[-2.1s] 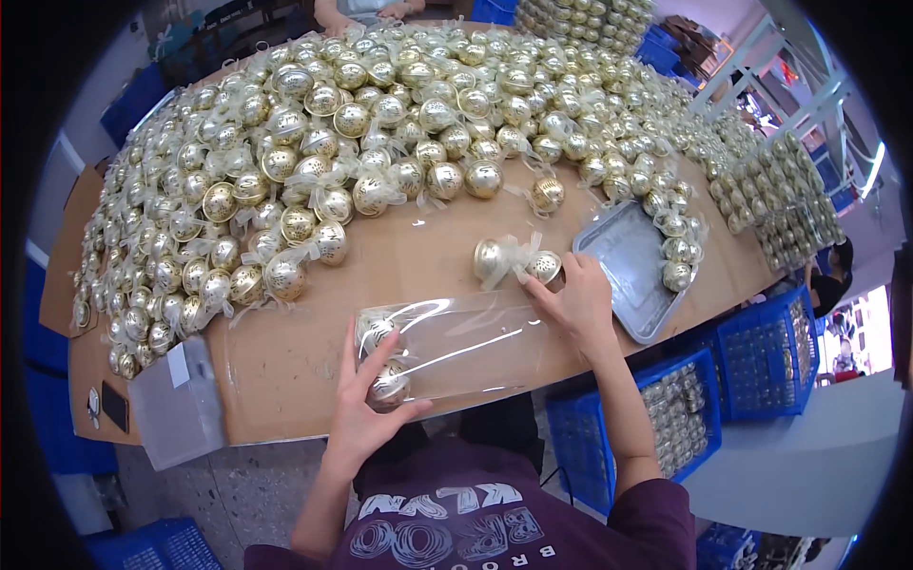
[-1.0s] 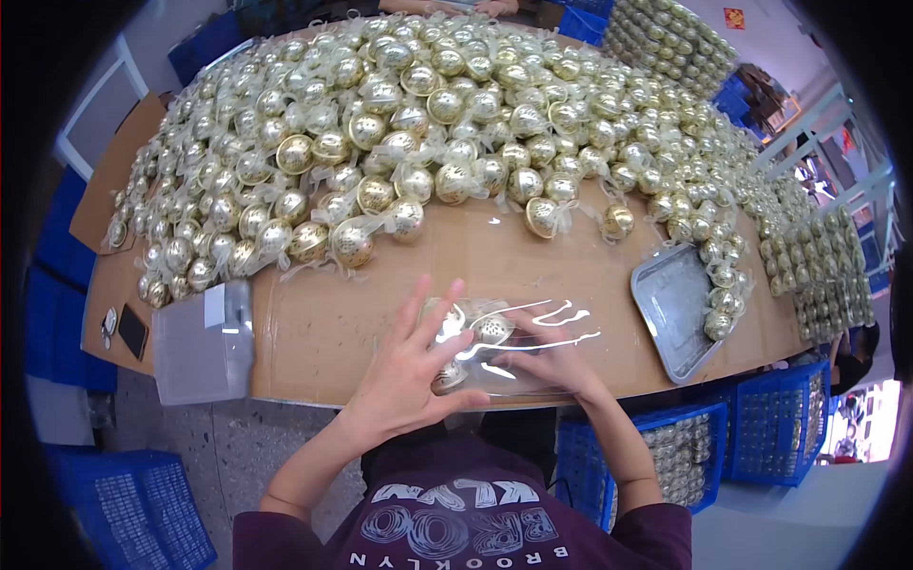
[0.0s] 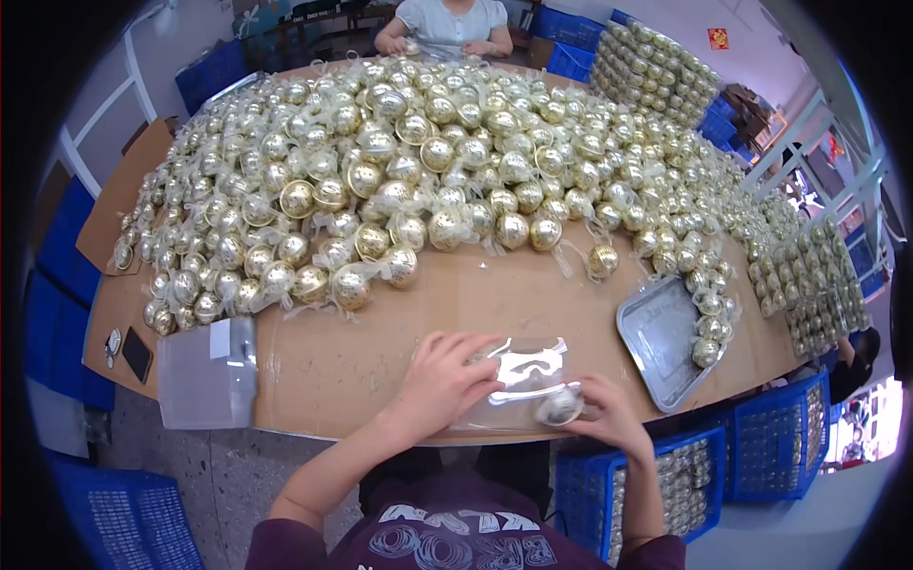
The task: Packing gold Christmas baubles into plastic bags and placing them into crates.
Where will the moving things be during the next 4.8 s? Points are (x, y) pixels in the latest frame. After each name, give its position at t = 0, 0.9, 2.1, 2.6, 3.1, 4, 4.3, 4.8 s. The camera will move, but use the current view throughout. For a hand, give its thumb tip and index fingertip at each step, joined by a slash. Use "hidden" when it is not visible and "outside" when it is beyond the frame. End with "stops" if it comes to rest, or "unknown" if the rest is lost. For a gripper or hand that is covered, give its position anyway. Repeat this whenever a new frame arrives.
clear plastic packaging box: (496, 382) (488, 385) (495, 384) (494, 382) (501, 386) (491, 382) (497, 384) (529, 376)
gold bauble with ribbon: (559, 406) (477, 411) (481, 413) (481, 412) (486, 415) (483, 414) hidden hidden
gold bauble with ribbon: (478, 218) (491, 213) (520, 359) (519, 358) (523, 359) (521, 358) (529, 357) (502, 354)
gold bauble with ribbon: (545, 232) hidden (547, 233) (611, 337) (556, 402) (524, 401) (531, 404) (559, 357)
left hand: (499, 389)/(487, 379) (513, 403)/(496, 378) (508, 401)/(522, 375) (499, 395)/(519, 373) (500, 395)/(520, 373) (502, 419)/(519, 364) (535, 428)/(558, 330) (506, 379)/(471, 327)
right hand: (564, 416)/(564, 383) (499, 236)/(487, 199) (545, 257)/(553, 217) (594, 359)/(614, 315) (563, 426)/(578, 401) (548, 395)/(540, 384) (592, 370)/(588, 355) (576, 377)/(576, 332)

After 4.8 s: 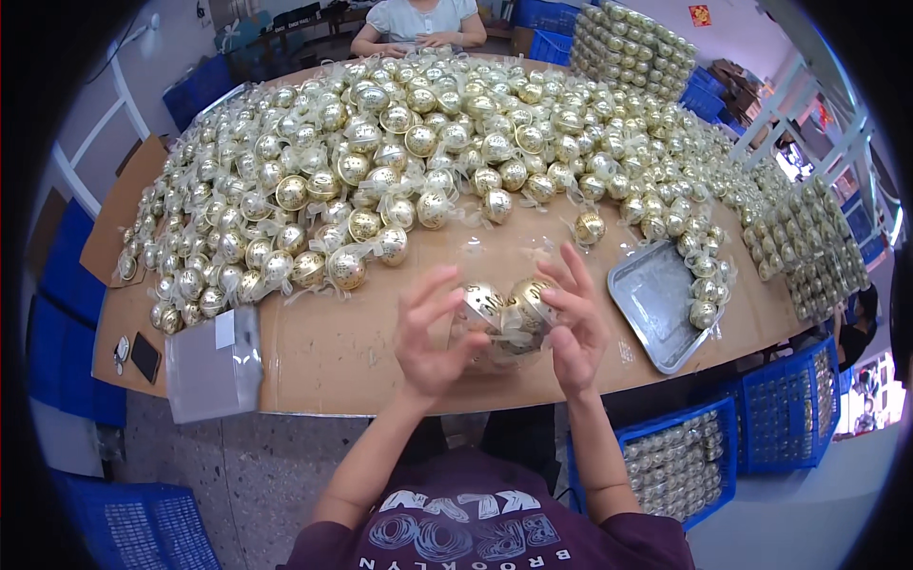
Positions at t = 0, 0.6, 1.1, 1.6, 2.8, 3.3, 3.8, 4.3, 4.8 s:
clear plastic packaging box: (502, 321) (491, 322) (489, 321) (488, 325) (747, 279) (747, 311) stops
clear plastic packaging box: hidden hidden hidden hidden (212, 375) (307, 377) (454, 377) (468, 326) (501, 303)
gold bauble with ribbon: (534, 305) (522, 310) (517, 322) (511, 325) hidden hidden hidden hidden hidden
left hand: (491, 339)/(452, 290) (464, 299)/(430, 284) (462, 302)/(412, 286) (458, 309)/(408, 292) (302, 362)/(257, 321) (347, 424)/(347, 392) (457, 434)/(473, 402) (449, 308)/(418, 317) (448, 293)/(455, 254)
right hand: (558, 331)/(554, 288) (538, 305)/(539, 279) (505, 318)/(514, 300) (499, 323)/(506, 308) (715, 306)/(769, 302) (647, 302)/(623, 294) (454, 346)/(474, 281) (563, 287)/(565, 265) (580, 270)/(544, 252)

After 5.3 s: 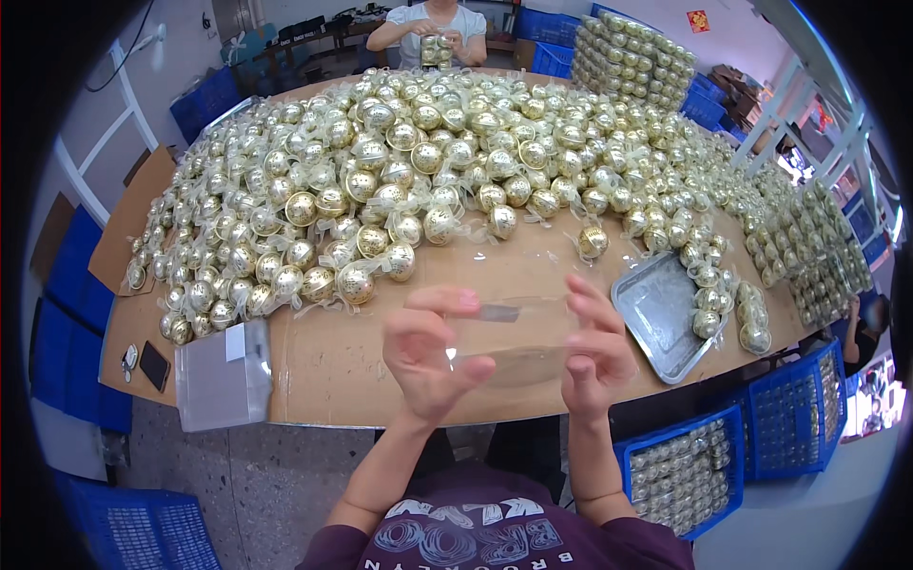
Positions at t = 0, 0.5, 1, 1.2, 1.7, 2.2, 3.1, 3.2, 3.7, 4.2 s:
clear plastic packaging box: (506, 342) (527, 362) (526, 360) (525, 358) (520, 381) (452, 320) (442, 355) (447, 360) (432, 380) (491, 382)
gold bauble with ribbon: (592, 242) (592, 242) (592, 242) (592, 242) (592, 242) (605, 254) (545, 353) (530, 369) (505, 418) (447, 371)
left hand: (491, 365)/(458, 341) (503, 345)/(481, 366) (507, 338)/(467, 353) (502, 336)/(455, 341) (486, 368)/(486, 321) (390, 350)/(338, 269) (378, 350)/(366, 314) (377, 349)/(370, 312) (381, 365)/(384, 327) (450, 402)/(465, 358)
right hand: (556, 381)/(564, 339) (544, 365)/(550, 335) (541, 357)/(544, 342) (533, 358)/(535, 342) (515, 367)/(519, 362) (593, 276)/(594, 236) (545, 375)/(545, 329) (544, 389)/(535, 341) (530, 447)/(504, 393) (468, 400)/(455, 363)

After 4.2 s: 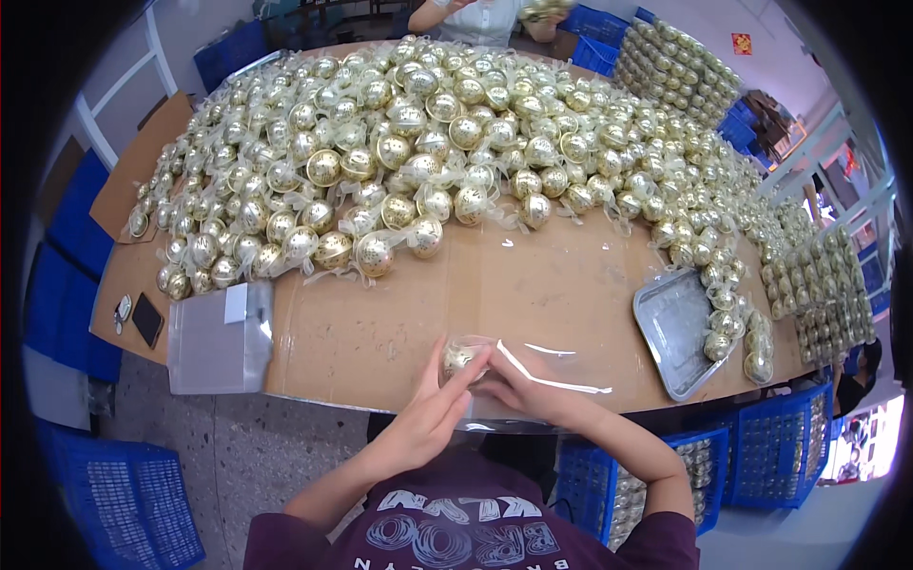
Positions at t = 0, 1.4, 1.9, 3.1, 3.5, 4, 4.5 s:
clear plastic packaging box: (521, 385) (519, 375) (516, 385) (495, 353) (497, 356) (503, 358) (507, 352)
gold bauble with ribbon: (464, 361) (469, 354) (470, 355) (438, 318) (441, 319) (457, 319) (454, 321)
gold bauble with ribbon: hidden (556, 408) (462, 401) (438, 370) (436, 371) (443, 368) hidden
gold bauble with ribbon: (535, 209) (535, 209) (535, 209) (551, 214) (585, 273) (597, 329) (488, 335)
left hand: (464, 395)/(486, 351) (470, 384)/(474, 343) (479, 395)/(481, 348) (459, 367)/(453, 319) (455, 366)/(450, 318) (461, 336)/(452, 303) (473, 359)/(490, 335)
right hand: (479, 392)/(471, 353) (566, 434)/(554, 388) (480, 413)/(473, 383) (541, 236)/(559, 209) (574, 295)/(581, 251) (594, 358)/(612, 316) (492, 364)/(488, 321)

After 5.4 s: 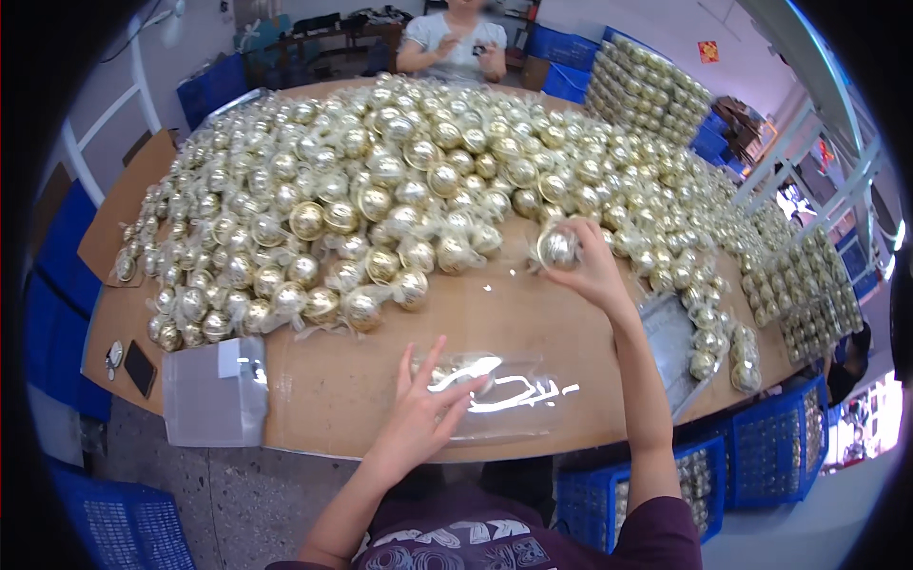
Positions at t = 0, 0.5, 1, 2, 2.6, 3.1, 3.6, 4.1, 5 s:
gold bauble with ribbon: (559, 247) (563, 378) (528, 392) (567, 389) (597, 380) (491, 417) (478, 421) hidden hidden
gold bauble with ribbon: hidden (496, 242) (496, 242) (496, 242) (496, 242) (496, 242) (496, 242) (573, 374) (513, 377)
gold bauble with ribbon: (544, 253) (544, 253) (544, 253) (544, 253) (544, 253) (544, 253) (544, 253) (544, 253) (571, 323)
left hand: (469, 404)/(485, 384) (462, 394)/(477, 374) (464, 394)/(478, 374) (462, 396)/(478, 376) (454, 393)/(467, 372) (466, 394)/(480, 373) (494, 417)/(482, 382) (494, 404)/(499, 360) (492, 403)/(511, 378)
right hand: (555, 267)/(559, 229) (574, 400)/(573, 361) (554, 390)/(558, 351) (565, 420)/(563, 373) (582, 407)/(596, 367) (516, 427)/(497, 397) (514, 271)/(515, 241) (564, 394)/(572, 355) (563, 342)/(572, 299)

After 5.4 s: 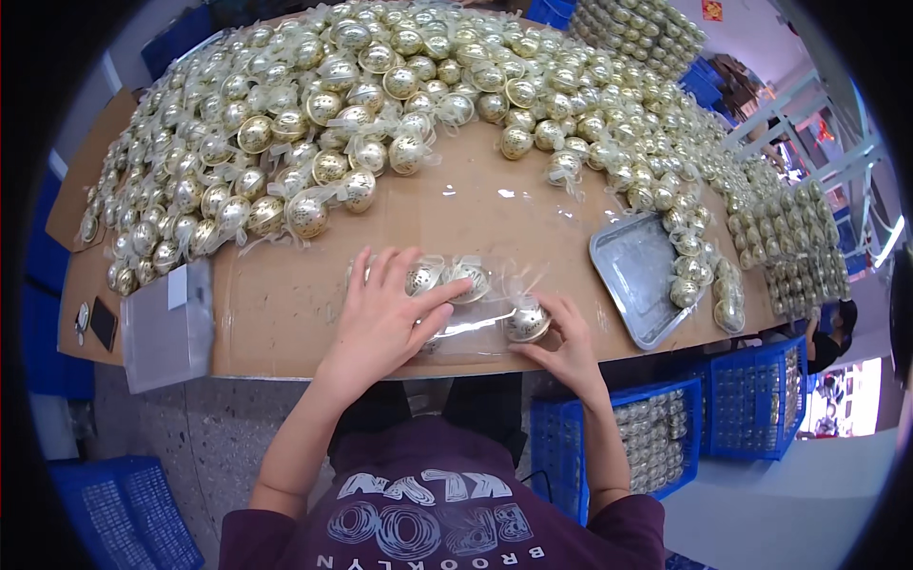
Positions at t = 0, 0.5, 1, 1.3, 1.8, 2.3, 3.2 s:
clear plastic packaging box: (435, 306) (431, 308) (464, 290) (475, 274) (472, 266) (476, 278) (475, 277)
gold bauble with ribbon: (468, 281) (462, 280) (438, 267) (455, 247) (452, 249) (459, 255) (450, 268)
gold bauble with ribbon: (525, 319) (469, 328) (509, 277) (519, 258) (516, 257) (517, 268) (511, 281)
left hand: (442, 309)/(461, 283) (465, 330)/(471, 275) (497, 337)/(390, 254) (449, 247)/(429, 245) (445, 237)/(411, 211) (439, 233)/(400, 201) (451, 251)/(404, 214)
right hand: (519, 346)/(534, 298) (498, 332)/(487, 305) (514, 317)/(568, 252) (539, 269)/(547, 242) (520, 255)/(543, 192) (518, 250)/(520, 224) (499, 263)/(504, 246)

